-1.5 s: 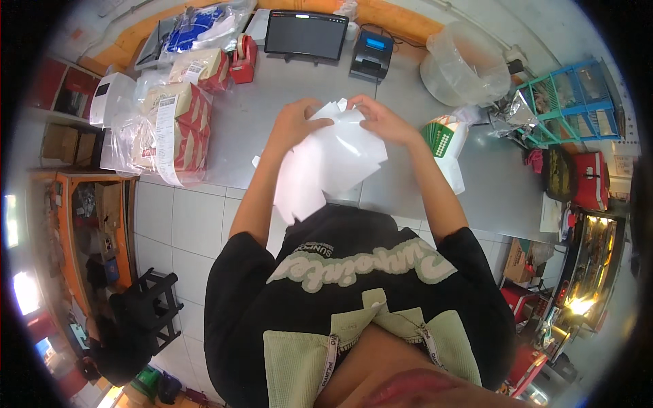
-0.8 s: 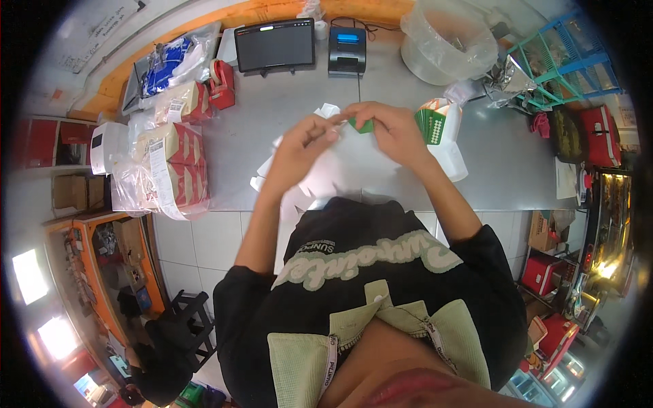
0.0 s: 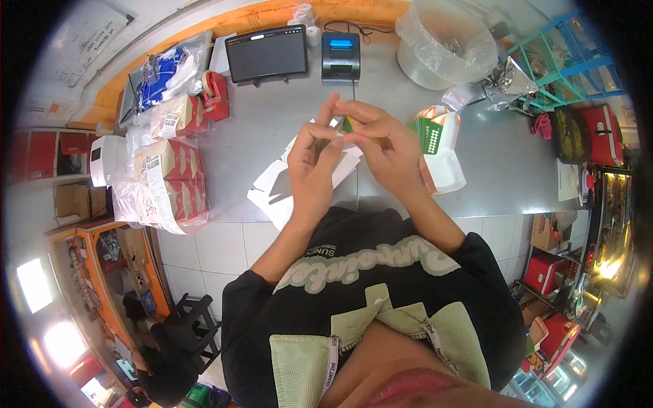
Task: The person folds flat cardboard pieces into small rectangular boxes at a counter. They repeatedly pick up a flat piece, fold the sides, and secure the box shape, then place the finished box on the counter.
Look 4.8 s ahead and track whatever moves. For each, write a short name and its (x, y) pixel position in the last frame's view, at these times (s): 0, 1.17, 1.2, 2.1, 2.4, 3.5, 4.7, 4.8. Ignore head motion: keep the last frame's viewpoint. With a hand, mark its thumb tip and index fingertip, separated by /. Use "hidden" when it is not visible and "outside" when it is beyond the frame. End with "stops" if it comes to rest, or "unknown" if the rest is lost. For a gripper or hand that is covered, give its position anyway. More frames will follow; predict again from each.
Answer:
white, green and orange cardboard food box: (345, 155) (330, 142) (332, 141) (328, 139) (350, 91) (335, 193) (330, 181) (336, 185)
left hand: (347, 140)/(341, 135) (308, 124)/(302, 122) (310, 124)/(305, 122) (348, 150)/(352, 172) (316, 139)/(318, 134) (339, 163)/(340, 155) (330, 135)/(330, 135) (332, 137)/(329, 133)
right hand: (347, 138)/(352, 125) (344, 109)/(348, 109) (343, 112)/(347, 112) (359, 118)/(353, 119) (341, 215)/(328, 205) (345, 161)/(347, 144) (339, 132)/(341, 124) (335, 133)/(337, 124)

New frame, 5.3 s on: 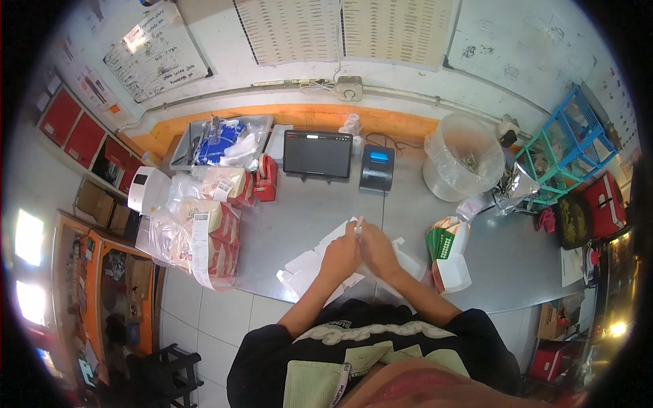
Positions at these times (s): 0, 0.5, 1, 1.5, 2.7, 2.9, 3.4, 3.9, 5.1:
white, green and orange cardboard food box: (393, 270) (381, 267) (351, 263) (361, 257) (383, 261) (372, 274) (379, 306) (348, 262) (434, 271)
left hand: (356, 238)/(353, 222) (359, 234)/(356, 226) (356, 232)/(356, 228) (365, 239)/(362, 236) (364, 245)/(364, 232) (355, 230)/(351, 239) (369, 281)/(366, 281) (371, 269)/(371, 256) (420, 260)/(418, 256)
right hand: (367, 234)/(361, 224) (374, 233)/(376, 231) (380, 234)/(380, 238) (374, 234)/(373, 229) (385, 218)/(388, 215) (372, 238)/(372, 231) (386, 289)/(381, 282) (390, 249)/(385, 228) (446, 264)/(447, 250)

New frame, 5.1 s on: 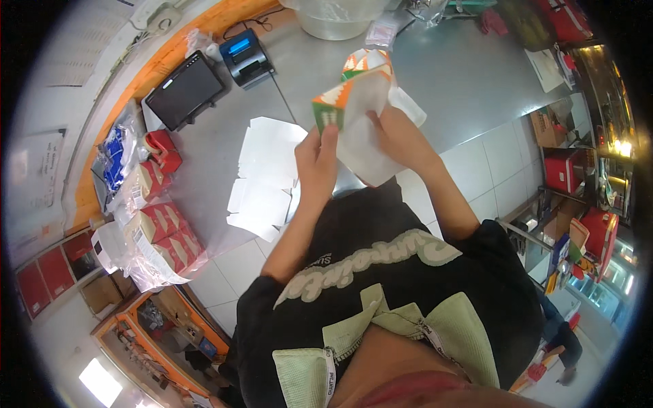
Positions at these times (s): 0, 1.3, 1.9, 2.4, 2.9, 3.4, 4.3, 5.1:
white, green and orange cardboard food box: (359, 128) (382, 86) stops
white, green and orange cardboard food box: (267, 175) (268, 175) (266, 177) (295, 180) (273, 178) (255, 168) (281, 163) (233, 151)
left hand: (328, 127)/(328, 122) (267, 192)/(242, 188) (260, 208)/(232, 210) (268, 165)/(265, 151) (236, 138)/(243, 138) (216, 147)/(202, 134) (236, 150)/(225, 143) (224, 144)/(226, 139)
right hand: (374, 111)/(365, 93) (312, 136)/(305, 121) (288, 136)/(282, 119) (283, 149)/(267, 144) (258, 140)/(251, 139) (268, 127)/(260, 114) (254, 129)/(252, 125) (235, 134)/(234, 130)

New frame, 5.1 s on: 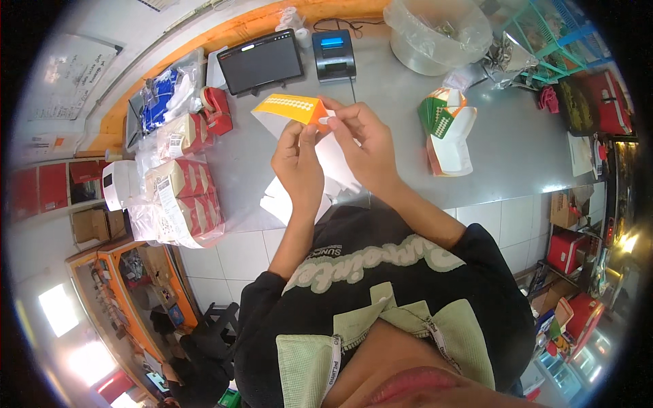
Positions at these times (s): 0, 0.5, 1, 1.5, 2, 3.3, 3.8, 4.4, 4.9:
white, green and orange cardboard food box: (311, 138) (308, 145) (305, 169) (386, 132) (362, 206) (352, 177) (346, 176) (342, 181) (360, 172)
left hand: (312, 128)/(314, 124) (328, 136)/(322, 125) (346, 148)/(346, 149) (338, 155)/(342, 143) (337, 188)/(339, 186) (329, 152)/(329, 139) (329, 137)/(328, 136) (315, 135)/(313, 129) (337, 149)/(339, 139)
right hand: (333, 124)/(332, 120) (337, 142)/(332, 134) (355, 144)/(347, 133) (346, 195)/(342, 193) (372, 185)/(363, 183) (366, 147)/(362, 152) (367, 131)/(363, 132) (345, 137)/(346, 127) (343, 141)/(340, 128)

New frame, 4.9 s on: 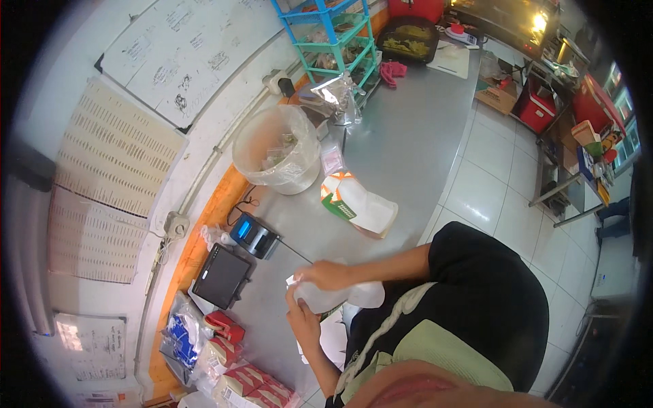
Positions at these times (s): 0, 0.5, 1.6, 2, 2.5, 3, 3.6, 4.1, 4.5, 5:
white, green and orange cardboard food box: (332, 293) (330, 292) (290, 301) (293, 299) (298, 304) (341, 305) (288, 321) (279, 318) (304, 322) (355, 244)
left hand: (301, 297)/(297, 290) (282, 292)/(275, 286) (287, 288)/(283, 286) (288, 293)/(281, 283) (267, 309)/(274, 308) (307, 306)/(307, 305) (292, 299)/(288, 297) (292, 290)/(288, 287) (313, 292)/(299, 284) (333, 249)/(330, 246)
right hand: (305, 286)/(295, 280) (292, 279)/(289, 274) (282, 280)/(285, 279) (287, 283)/(285, 279) (300, 278)/(295, 271) (336, 299)/(332, 300) (299, 285)/(293, 281) (299, 286)/(300, 283) (310, 295)/(300, 275) (360, 226)/(343, 215)

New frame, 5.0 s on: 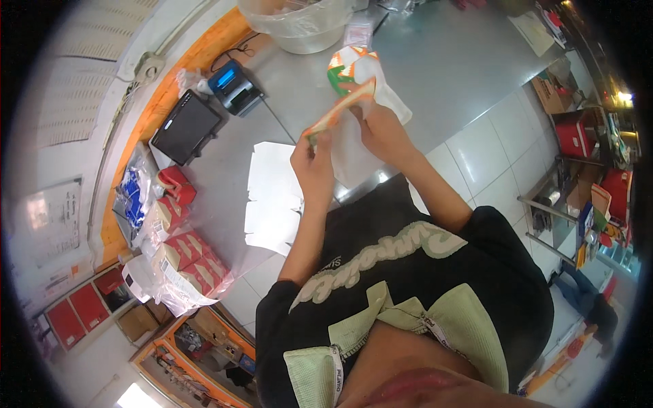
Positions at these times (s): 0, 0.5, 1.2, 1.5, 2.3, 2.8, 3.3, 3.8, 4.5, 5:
white, green and orange cardboard food box: (349, 135) (366, 94) (369, 103) stops
white, green and orange cardboard food box: (273, 196) (273, 196) (271, 193) (271, 199) (280, 203) (247, 210) (237, 179) (251, 201) (229, 201) (220, 215)
left hand: (321, 131)/(318, 125) (356, 93)/(344, 99) (268, 218)/(248, 228) (276, 227)/(256, 238) (255, 186)/(256, 183) (245, 183)/(243, 184) (239, 175)/(223, 168) (220, 185)/(217, 182) (224, 187)/(226, 182) (225, 187)/(213, 183)
right hand: (362, 116)/(348, 96) (391, 101)/(372, 78) (290, 157)/(284, 136) (290, 169)/(279, 152) (277, 164)/(266, 165) (237, 179)/(238, 169) (240, 164)/(224, 139) (232, 154)/(231, 152) (237, 163)/(237, 161) (226, 182)/(224, 179)

